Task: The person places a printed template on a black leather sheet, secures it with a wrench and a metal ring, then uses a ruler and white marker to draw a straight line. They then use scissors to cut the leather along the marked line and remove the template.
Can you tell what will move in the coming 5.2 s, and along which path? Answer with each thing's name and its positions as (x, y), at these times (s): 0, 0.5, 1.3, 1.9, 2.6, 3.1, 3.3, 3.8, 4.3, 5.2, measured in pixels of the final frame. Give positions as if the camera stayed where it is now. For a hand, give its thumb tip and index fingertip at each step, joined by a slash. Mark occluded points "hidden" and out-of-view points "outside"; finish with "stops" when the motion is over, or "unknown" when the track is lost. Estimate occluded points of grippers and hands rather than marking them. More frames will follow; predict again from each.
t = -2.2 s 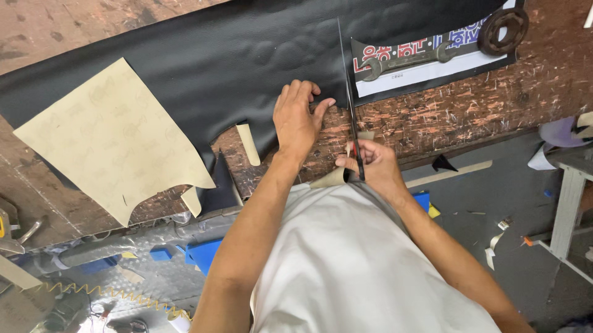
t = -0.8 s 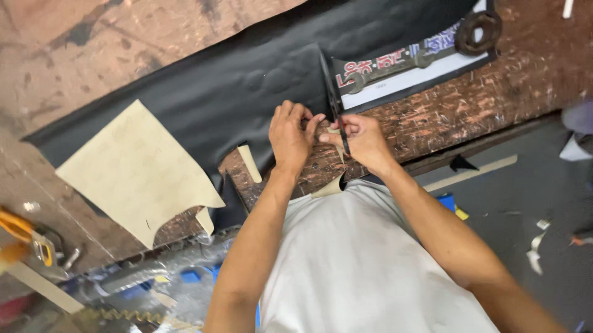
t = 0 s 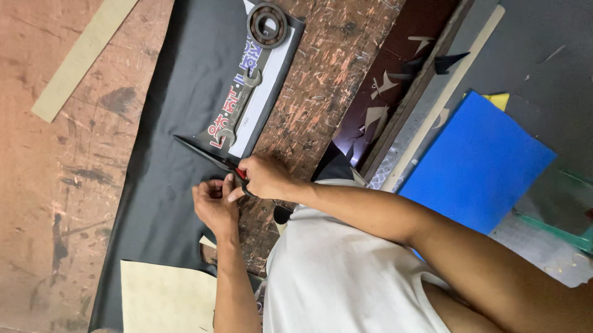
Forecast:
red and black handled scissors: (219, 162) (220, 163) (314, 73) outside outside outside outside outside outside outside
left hand: (230, 175)/(222, 187) (231, 176)/(223, 186) (226, 161)/(209, 172) (241, 140)/(227, 157) (246, 147)/(229, 157) (256, 153)/(231, 172) (256, 152)/(232, 170) (254, 150)/(234, 161) outside/(232, 25) outside
right hand: (231, 203)/(252, 181) (233, 201)/(254, 180) (348, 95)/(336, 73) outside outside outside outside outside outside outside

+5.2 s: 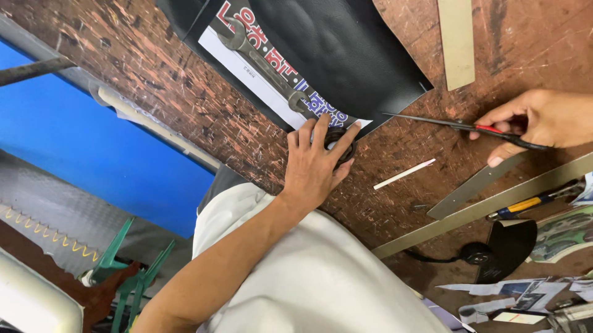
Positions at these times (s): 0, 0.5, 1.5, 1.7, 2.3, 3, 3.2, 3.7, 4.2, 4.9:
red and black handled scissors: (463, 126) (461, 126) (457, 121) (457, 120) (455, 121) (456, 124) (452, 124) (448, 127) (442, 129) (425, 135)
right hand: (491, 165)/(480, 141) (493, 163)/(479, 141) (490, 157)/(473, 133) (490, 157)/(474, 133) (487, 158)/(470, 134) (490, 161)/(474, 138) (486, 164)/(472, 137) (479, 167)/(470, 141) (469, 169)/(466, 146) (438, 179)/(439, 156)

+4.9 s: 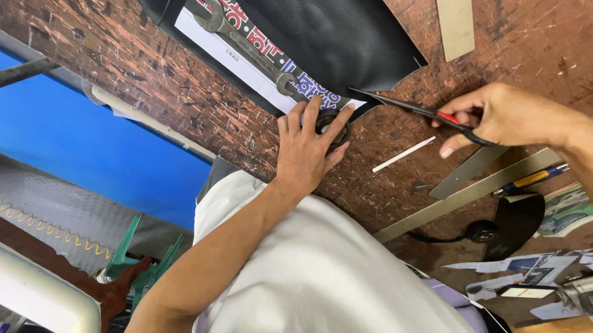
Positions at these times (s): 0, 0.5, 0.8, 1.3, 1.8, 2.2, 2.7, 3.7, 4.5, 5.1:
red and black handled scissors: (424, 111) (415, 112) (414, 112) (405, 115) (394, 116) (385, 118) (380, 116) (364, 106) (352, 99) (344, 92)
left hand: (345, 146)/(353, 107) (343, 146)/(345, 109) (342, 146)/(343, 110) (340, 146)/(339, 111) (340, 146)/(335, 113) (339, 147)/(334, 114) (340, 147)/(333, 115) (339, 148)/(333, 115) (255, 53)/outside (258, 51)/outside
right hand: (439, 156)/(440, 132) (430, 156)/(432, 134) (426, 156)/(428, 135) (415, 158)/(418, 138) (403, 162)/(403, 136) (389, 164)/(393, 138) (383, 160)/(389, 136) (363, 154)/(372, 129) (351, 149)/(358, 124) (341, 144)/(352, 125)

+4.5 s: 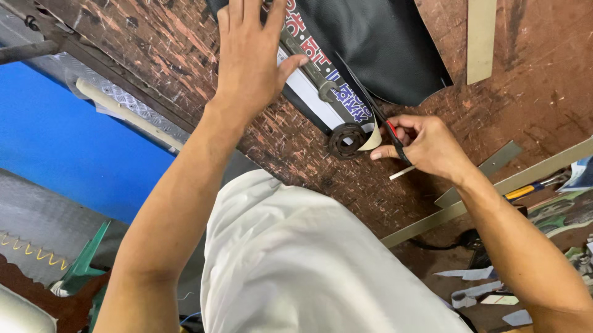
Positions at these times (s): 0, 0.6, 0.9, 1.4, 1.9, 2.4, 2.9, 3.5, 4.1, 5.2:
red and black handled scissors: (378, 112) (372, 105) (369, 103) (364, 98) (359, 94) (351, 89) (344, 83) (333, 78) (323, 73) (310, 51)
right hand: (375, 157)/(380, 135) (368, 152)/(377, 135) (365, 149)/(373, 134) (359, 143)/(368, 130) (352, 141)/(360, 126) (343, 135)/(354, 123) (333, 131)/(342, 122) (319, 126)/(329, 118) (306, 119)/(316, 111) (289, 98)/(297, 88)

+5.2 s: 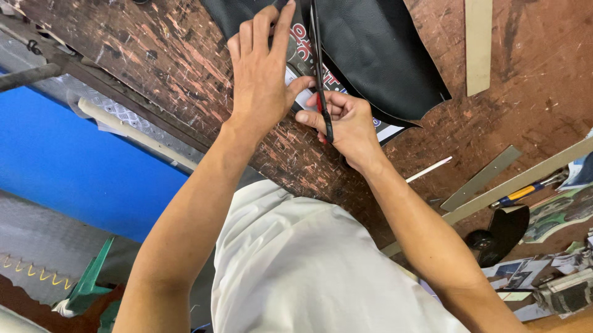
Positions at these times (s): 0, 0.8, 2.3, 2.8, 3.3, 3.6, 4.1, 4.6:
red and black handled scissors: (319, 74) (322, 56) (483, 103) stops
steel wrench: (298, 61) (298, 61) (314, 108) (353, 157) (489, 176) (472, 183) (467, 189) (467, 189)
dark metal bearing ring: (353, 157) (353, 157) (385, 142) (461, 141) stops
printed paper template: (310, 74) (310, 74) (310, 74) (310, 74) (312, 70) (273, 53) (297, 51) (322, 50)
white marker pencil: (428, 169) (428, 169) (428, 169) (428, 169) (428, 169) (428, 169) (423, 173) (415, 179)
small curved black leather piece: hidden hidden (377, 187) (377, 187) (353, 133) (354, 114) (379, 169) (360, 91)
left hand: (312, 87)/(289, 4) (308, 81)/(283, 1) (294, 100)/(294, 88) (340, 149)/(337, 143) (334, 137)/(343, 121) (323, 116)/(321, 106) (314, 129)/(322, 110) (332, 107)/(340, 61)
right hand: (300, 118)/(307, 108) (299, 96)/(307, 89) (363, 150)/(397, 124) (356, 167)/(367, 146) (465, 173)/(485, 167) (448, 178)/(472, 175) (411, 170)/(432, 155) (408, 177)/(417, 163)

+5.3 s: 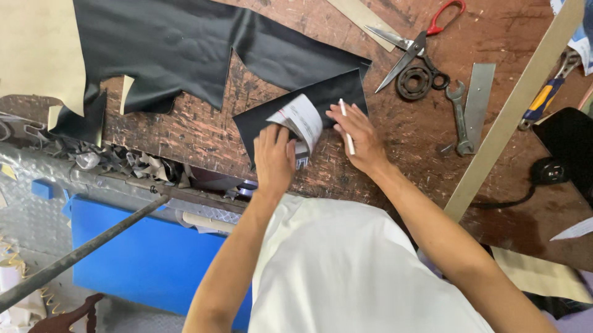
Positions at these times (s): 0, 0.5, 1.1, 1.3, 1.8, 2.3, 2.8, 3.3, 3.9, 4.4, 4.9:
printed paper template: (296, 122) (300, 151) (255, 91) (248, 93) stops
white marker pencil: (347, 127) (370, 164) (381, 166) (364, 160) (357, 160) (335, 161) (351, 161) (361, 151) (294, 158) (292, 148) (299, 148)
small curved black leather piece: (310, 106) (330, 130) (341, 141) (341, 141) (341, 141) (341, 141) (341, 141) (334, 145) (339, 144) (344, 144) (327, 143)
left hand: (294, 149)/(290, 133) (295, 160)/(298, 155) (298, 122)/(299, 101) (292, 119)/(261, 96) (312, 142)/(309, 120) (318, 160)/(333, 126) (319, 161)/(333, 125) (285, 159)/(285, 129) (282, 172)/(282, 133) (282, 172)/(283, 132) (286, 167)/(285, 129)
right hand: (338, 129)/(331, 115) (360, 164)/(357, 151) (367, 158)/(364, 149) (354, 153)/(350, 145) (348, 156)/(346, 145) (331, 160)/(328, 149) (347, 157)/(342, 149) (350, 149)/(349, 142) (294, 162)/(287, 157) (295, 152)/(292, 147) (310, 142)/(303, 135)

